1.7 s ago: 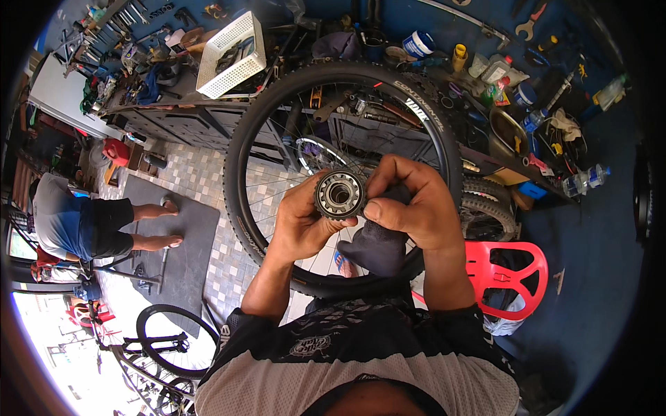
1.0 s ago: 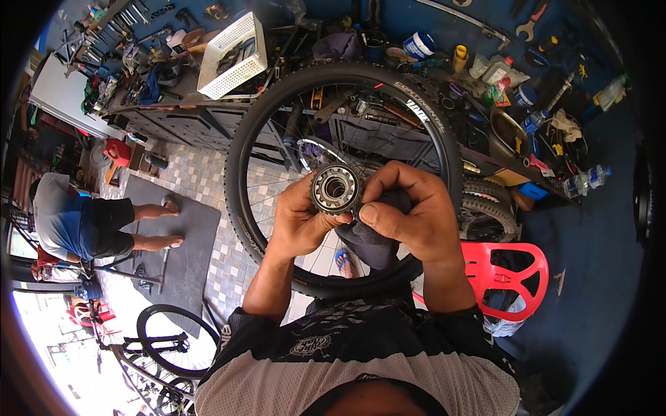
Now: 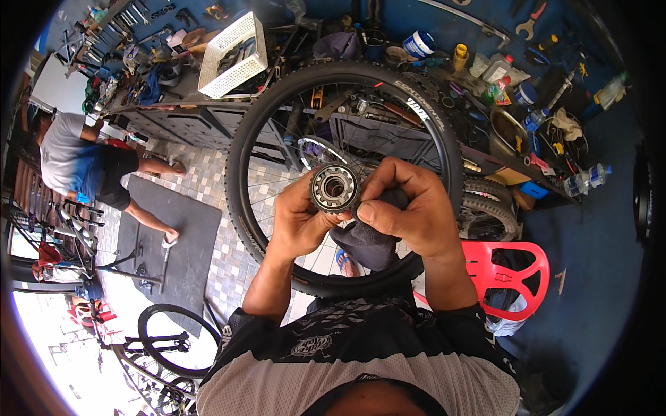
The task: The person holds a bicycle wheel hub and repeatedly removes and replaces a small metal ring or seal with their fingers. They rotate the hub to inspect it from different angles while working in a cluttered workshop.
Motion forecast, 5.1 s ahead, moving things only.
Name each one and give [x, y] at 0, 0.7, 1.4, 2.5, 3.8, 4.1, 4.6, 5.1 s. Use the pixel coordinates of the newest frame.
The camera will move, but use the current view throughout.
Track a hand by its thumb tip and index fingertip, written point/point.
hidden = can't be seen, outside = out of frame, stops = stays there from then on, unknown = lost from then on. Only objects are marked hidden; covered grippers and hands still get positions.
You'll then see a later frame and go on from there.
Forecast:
black metal freehub body with bearing: [334, 187] [325, 179] [335, 183] [337, 189] [264, 124] [264, 132] [320, 129] [323, 143]
dark grey cloth rag: [368, 240] [366, 239] [365, 236] [369, 242] [328, 195] [338, 189] [363, 221] [370, 196]
left hand: [355, 218]/[347, 184] [341, 211]/[343, 174] [356, 213]/[348, 176] [360, 216]/[351, 187] [272, 132]/[292, 117] [280, 138]/[288, 122] [328, 141]/[334, 126] [326, 160]/[341, 141]
right hand: [360, 212]/[370, 200] [360, 210]/[366, 201] [357, 204]/[368, 194] [360, 212]/[373, 197] [378, 197]/[378, 180] [349, 206]/[351, 200] [361, 202]/[358, 172] [398, 183]/[406, 170]

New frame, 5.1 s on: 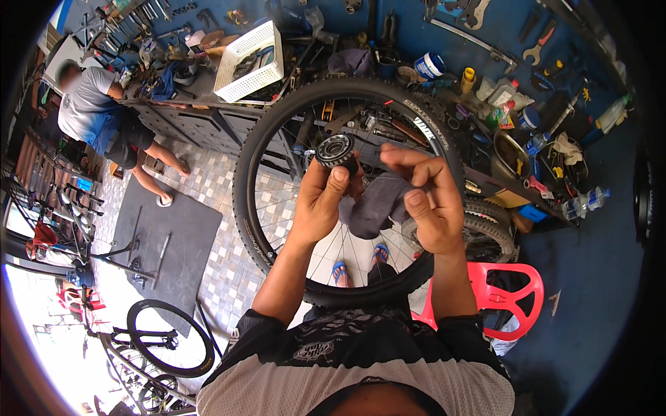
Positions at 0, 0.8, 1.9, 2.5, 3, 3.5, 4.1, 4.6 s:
black metal freehub body with bearing: [336, 152] [339, 164] [342, 170] [341, 167] [336, 173] [340, 177] [340, 182] [337, 186]
dark grey cloth rag: [377, 204] [368, 211] [367, 225] [362, 223] [369, 204] [373, 206] [371, 207] [366, 211]
left hand: [338, 168]/[352, 152] [352, 182]/[351, 165] [359, 190]/[347, 171] [339, 183]/[354, 172] [339, 195]/[346, 166] [350, 203]/[349, 172] [353, 210]/[353, 183] [357, 215]/[353, 187]
right hand: [404, 193]/[412, 182] [375, 184]/[374, 165] [370, 195]/[373, 186] [364, 197]/[364, 186] [377, 183]/[385, 164] [372, 177]/[377, 154] [366, 183]/[378, 166] [359, 200]/[371, 182]

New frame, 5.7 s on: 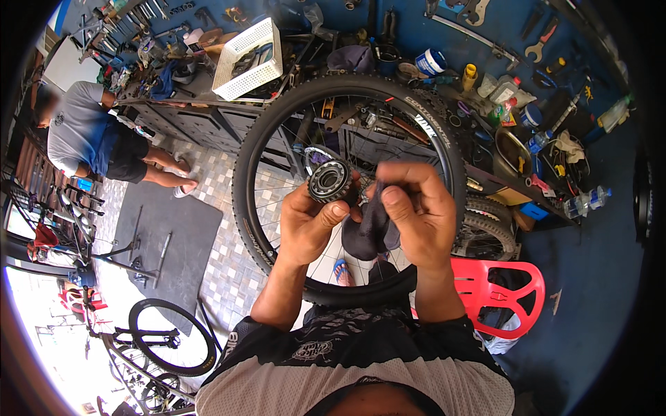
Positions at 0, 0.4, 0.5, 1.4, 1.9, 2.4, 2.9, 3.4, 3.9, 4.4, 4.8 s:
black metal freehub body with bearing: [330, 181] [330, 182] [331, 182] [331, 188] [340, 200] [326, 187] [333, 188] [338, 200] [333, 196] [327, 187] [331, 190]
dark grey cloth rag: [370, 229] [368, 217] [374, 212] [361, 226] [364, 238] [359, 234] [363, 232] [369, 244] [365, 241] [356, 236] [358, 237]
left hand: [343, 209]/[349, 175] [349, 208]/[343, 177] [350, 209]/[344, 177] [352, 210]/[342, 178] [363, 228]/[350, 192] [333, 218]/[346, 177] [352, 220]/[349, 182] [360, 227]/[351, 197] [350, 224]/[348, 192] [339, 217]/[348, 182] [347, 220]/[349, 188]
right hand: [384, 196]/[386, 173] [368, 202]/[369, 181] [368, 200]/[370, 180] [363, 203]/[365, 188] [367, 210]/[374, 184] [369, 211]/[372, 197] [364, 212]/[365, 197] [365, 220]/[382, 203] [356, 219]/[373, 204] [360, 205]/[367, 188] [357, 206]/[362, 195]

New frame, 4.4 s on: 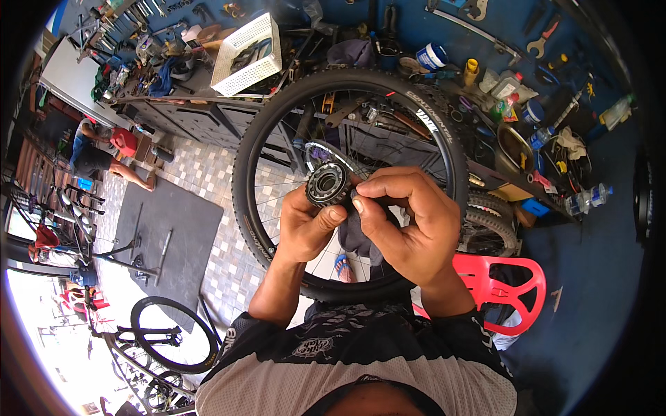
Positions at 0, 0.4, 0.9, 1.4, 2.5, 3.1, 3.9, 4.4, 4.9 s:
black metal freehub body with bearing: [329, 184] [332, 187] [335, 191] [329, 184] [340, 194] [344, 198] [343, 188] [343, 179] [340, 177]
dark grey cloth rag: [358, 235] [361, 236] [361, 238] [361, 235] [362, 235] [365, 239] [366, 242] [361, 227] [368, 222]
left hand: [341, 215]/[350, 179] [349, 218]/[350, 185] [352, 219]/[354, 186] [339, 213]/[353, 178] [364, 215]/[355, 187] [367, 219]/[358, 185] [359, 220]/[359, 184] [341, 204]/[343, 154] [352, 205]/[331, 151]
right hand: [362, 202]/[370, 185] [359, 203]/[364, 193] [356, 207]/[365, 197] [361, 205]/[372, 197] [362, 212]/[372, 205] [370, 216]/[378, 208] [373, 204]/[377, 193] [372, 200]/[376, 187] [371, 194]/[376, 181]

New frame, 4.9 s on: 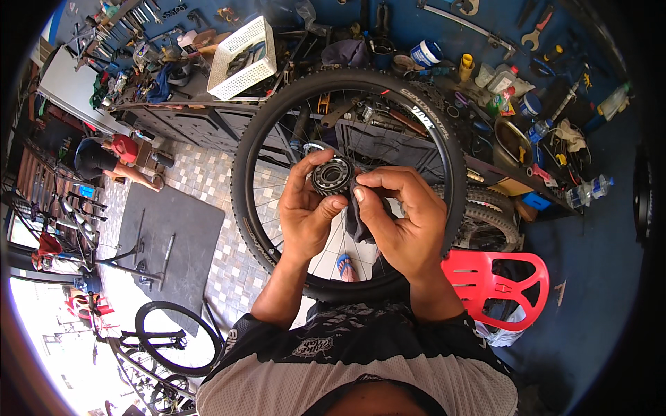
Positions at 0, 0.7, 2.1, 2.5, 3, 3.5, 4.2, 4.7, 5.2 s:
black metal freehub body with bearing: [332, 176] [332, 176] [337, 183] [333, 179] [331, 173] [336, 172] [339, 167] [352, 168] [358, 169]
left hand: [345, 203]/[323, 151] [350, 200]/[325, 151] [354, 211]/[325, 155] [350, 210]/[325, 152] [351, 195]/[319, 148] [347, 194]/[321, 147] [350, 189]/[326, 144] [360, 192]/[336, 148] [363, 190]/[341, 150]
right hand: [362, 191]/[367, 178] [365, 195]/[370, 184] [359, 202]/[373, 189] [358, 200]/[372, 186] [362, 193]/[372, 176] [361, 186]/[370, 176] [363, 191]/[372, 180] [370, 189]/[380, 179] [375, 189]/[385, 181]

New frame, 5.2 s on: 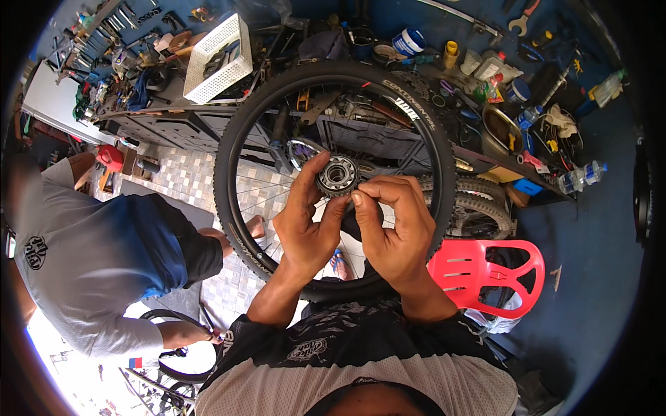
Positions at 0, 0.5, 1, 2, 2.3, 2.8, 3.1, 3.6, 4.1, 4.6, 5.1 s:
black metal freehub body with bearing: [337, 175] [332, 168] [321, 139] [324, 163] [329, 167] [333, 177] [322, 157] [296, 125] [306, 145] [321, 172] [330, 174]
dark grey cloth rag: [352, 223] [356, 210] [349, 210] [410, 224] [383, 220] [377, 206] [365, 216] [347, 210] [364, 231] stops
left hand: [345, 195]/[319, 155] [341, 185]/[323, 149] [327, 149]/[315, 123] [331, 178]/[315, 141] [343, 187]/[320, 148] [348, 198]/[320, 161] [331, 170]/[311, 145] [309, 131]/[295, 111] [321, 157]/[306, 135] [337, 192]/[321, 155] [346, 201]/[329, 160]
right hand: [357, 196]/[367, 188] [367, 184]/[370, 173] [353, 201]/[361, 170] [479, 201]/[440, 198] [400, 190]/[409, 177] [368, 184]/[374, 165] [352, 174]/[363, 151] [366, 219]/[371, 195] [394, 244]/[414, 227] [381, 198]/[375, 189] [358, 194]/[362, 180]

